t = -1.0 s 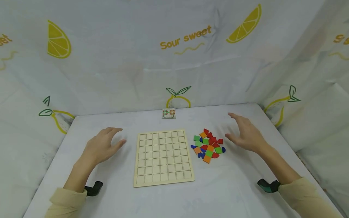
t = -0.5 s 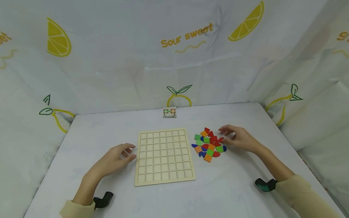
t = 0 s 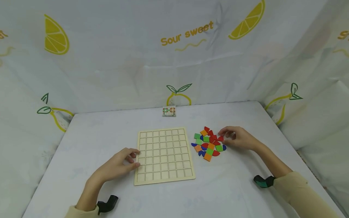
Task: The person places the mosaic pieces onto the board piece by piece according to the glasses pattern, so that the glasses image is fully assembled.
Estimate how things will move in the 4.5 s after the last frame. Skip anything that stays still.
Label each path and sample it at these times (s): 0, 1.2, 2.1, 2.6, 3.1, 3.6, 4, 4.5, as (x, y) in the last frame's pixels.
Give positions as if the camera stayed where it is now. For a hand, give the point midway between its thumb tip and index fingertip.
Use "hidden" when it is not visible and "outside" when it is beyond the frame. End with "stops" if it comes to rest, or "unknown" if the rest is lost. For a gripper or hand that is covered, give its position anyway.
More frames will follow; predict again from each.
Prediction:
red quarter-circle tile: (220, 139) (202, 134) (185, 135) (183, 136) stops
right hand: (225, 139) (206, 137) (187, 138) (186, 139) (190, 137) (202, 128) (207, 131) (207, 131)

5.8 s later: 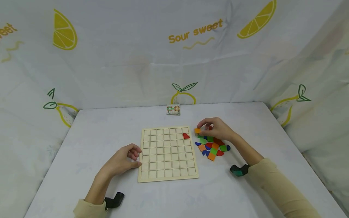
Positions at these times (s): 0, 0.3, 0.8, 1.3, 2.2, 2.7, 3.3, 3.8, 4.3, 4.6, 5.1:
orange square tile: (197, 131) (191, 132) (183, 135) (180, 136) stops
red quarter-circle tile: (210, 128) (210, 128) (210, 128) (210, 128) (210, 128) (210, 128) (210, 128) (212, 128) (211, 128) (210, 126) (201, 125)
right hand: (202, 132) (196, 133) (187, 136) (184, 137) (191, 132) (204, 126) (214, 128) (214, 129) (214, 130) (212, 128) (204, 127)

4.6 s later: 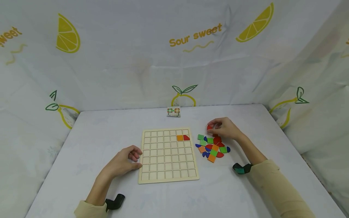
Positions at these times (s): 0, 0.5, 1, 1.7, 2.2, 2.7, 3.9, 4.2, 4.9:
red quarter-circle tile: (209, 127) (201, 127) (189, 129) (177, 135) (174, 137) stops
right hand: (212, 129) (204, 129) (191, 131) (179, 138) (177, 139) (178, 138) (181, 136) (186, 135) (203, 135)

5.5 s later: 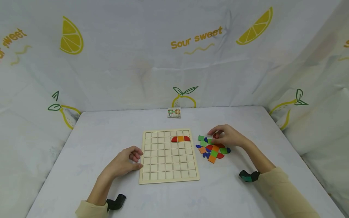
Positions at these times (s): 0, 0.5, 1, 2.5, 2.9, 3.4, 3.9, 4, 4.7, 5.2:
orange square tile: (215, 149) (215, 149) (216, 148) (209, 145) (195, 143) (182, 143) (177, 145) stops
right hand: (214, 139) (218, 148) (220, 150) (213, 146) (200, 144) (186, 144) (181, 146) stops

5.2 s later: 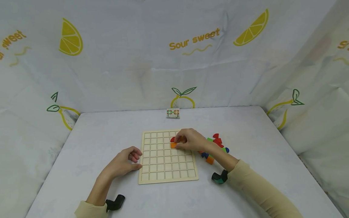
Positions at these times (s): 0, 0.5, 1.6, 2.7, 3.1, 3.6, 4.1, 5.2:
red quarter-circle tile: (216, 136) hidden (216, 135) (215, 132) (208, 133) (195, 135) (185, 141) (175, 151)
right hand: (180, 146) (195, 135) (220, 134) (220, 134) (212, 135) (199, 136) (188, 141) (180, 151)

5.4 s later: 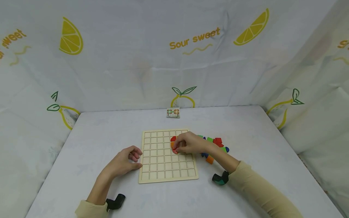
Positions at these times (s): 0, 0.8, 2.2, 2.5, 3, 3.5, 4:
right hand: (180, 151) (177, 153) (206, 150) (208, 151) (207, 151) (207, 151) (202, 149)

